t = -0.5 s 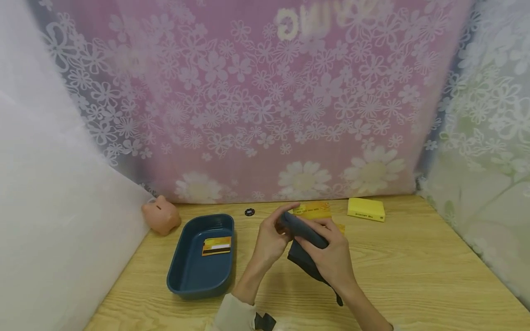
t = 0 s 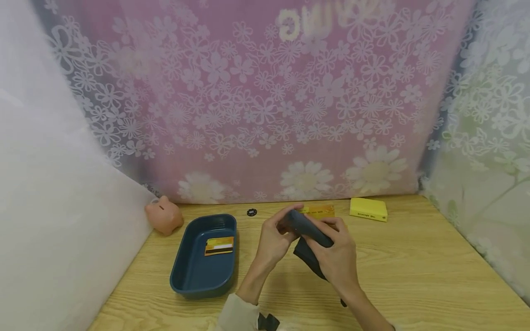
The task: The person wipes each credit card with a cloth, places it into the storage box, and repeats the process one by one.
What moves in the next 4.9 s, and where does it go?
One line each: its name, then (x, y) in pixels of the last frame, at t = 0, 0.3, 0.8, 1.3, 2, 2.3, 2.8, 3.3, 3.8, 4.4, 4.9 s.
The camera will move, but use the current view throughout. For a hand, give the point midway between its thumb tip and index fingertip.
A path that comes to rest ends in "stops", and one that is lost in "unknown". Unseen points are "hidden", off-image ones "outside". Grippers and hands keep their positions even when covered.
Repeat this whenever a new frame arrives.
dark gray cloth: (310, 241) (316, 237) (336, 228) (323, 232) (310, 238) (322, 234) (344, 232) (299, 247) (300, 247) (339, 240) (344, 238)
yellow credit card: (317, 213) (312, 216) (306, 213) (305, 214) (305, 216) (297, 217) (292, 217) (303, 217) (303, 220) (296, 228) (292, 230)
left hand: (308, 216) (306, 216) (299, 212) (302, 213) (297, 217) (291, 216) (284, 216) (293, 221) (295, 225) (288, 226) (288, 225)
right hand: (309, 225) (316, 221) (337, 211) (323, 216) (309, 221) (322, 217) (344, 215) (298, 230) (299, 232) (338, 224) (344, 222)

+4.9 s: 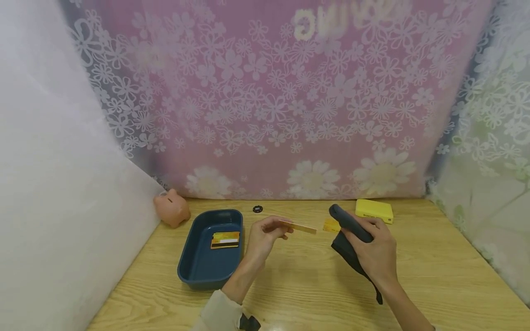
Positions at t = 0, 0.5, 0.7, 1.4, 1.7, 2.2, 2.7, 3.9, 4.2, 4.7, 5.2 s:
dark gray cloth: (350, 237) (351, 235) (350, 235) (323, 242) (301, 246) (301, 246) (324, 240) (295, 251) (302, 248) (331, 239) (347, 234)
yellow credit card: (299, 227) (306, 229) (307, 225) (303, 224) (311, 221) (312, 222) (303, 226) (308, 223) (309, 222) (302, 227) (300, 226)
right hand: (351, 221) (352, 219) (351, 219) (322, 226) (301, 232) (301, 231) (324, 224) (295, 237) (303, 234) (331, 224) (348, 219)

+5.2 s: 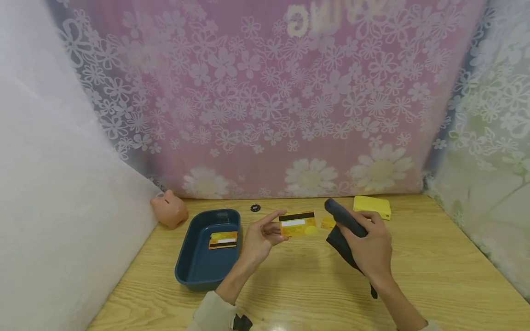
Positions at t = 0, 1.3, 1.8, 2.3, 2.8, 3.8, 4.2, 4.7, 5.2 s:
dark gray cloth: (344, 232) (310, 241) (346, 236) (372, 235) (376, 236) (374, 236) (375, 236) (376, 235) (379, 239)
yellow credit card: (297, 224) (297, 227) (281, 226) (225, 219) (220, 232) (223, 241) stops
left hand: (291, 224) (293, 225) (274, 225) (222, 219) (214, 231) (218, 229) (224, 218) (286, 203) (321, 209)
right hand: (345, 217) (310, 227) (348, 220) (373, 219) (378, 220) (374, 220) (376, 221) stops

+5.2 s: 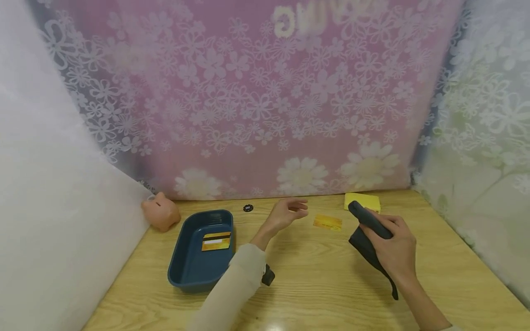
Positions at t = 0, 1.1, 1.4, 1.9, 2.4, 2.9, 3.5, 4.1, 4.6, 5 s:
dark gray cloth: (369, 234) (376, 238) (375, 238) (362, 236) (329, 241) (291, 251) (331, 240) (336, 239) (293, 252) (323, 243)
yellow credit card: (328, 222) (326, 225) (324, 224) (317, 232) (305, 232) (300, 225) (288, 229) (290, 228) (299, 226) (292, 229)
left hand: (312, 207) (326, 222) (324, 223) (316, 226) (301, 228) (292, 230) (283, 228) (285, 228) (293, 229) (289, 230)
right hand: (368, 217) (376, 220) (375, 220) (361, 219) (328, 224) (290, 238) (331, 225) (335, 222) (293, 237) (322, 227)

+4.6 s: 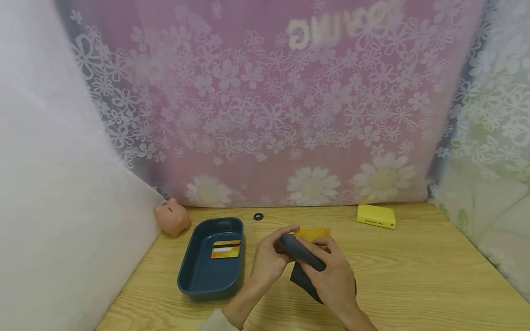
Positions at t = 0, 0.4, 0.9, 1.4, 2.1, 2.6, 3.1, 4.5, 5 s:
dark gray cloth: (304, 264) (335, 257) (359, 253) (308, 270) (325, 264) (356, 259) (352, 258) (345, 255) (305, 266)
yellow credit card: (312, 238) (307, 242) (302, 242) (306, 238) (305, 247) (302, 247) (300, 251) (305, 237) (310, 235)
left hand: (304, 240) (299, 241) (295, 241) (298, 240) (301, 245) (295, 246) (294, 244) (298, 237) (302, 241)
right hand: (304, 249) (334, 239) (358, 235) (306, 255) (324, 247) (355, 241) (351, 240) (343, 237) (303, 250)

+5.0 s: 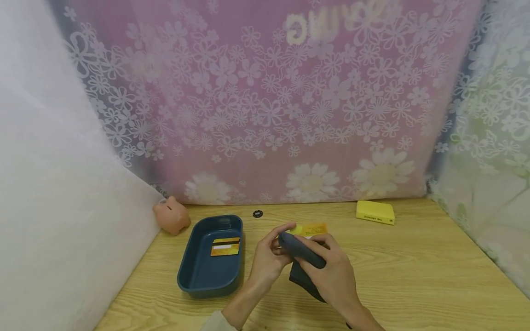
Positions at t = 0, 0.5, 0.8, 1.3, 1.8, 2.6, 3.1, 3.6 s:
dark gray cloth: (304, 263) (325, 255) (343, 249) (343, 251) (300, 267) (343, 255) (332, 258) (296, 266)
right hand: (302, 247) (323, 239) (343, 233) (341, 234) (299, 251) (342, 237) (330, 240) (294, 252)

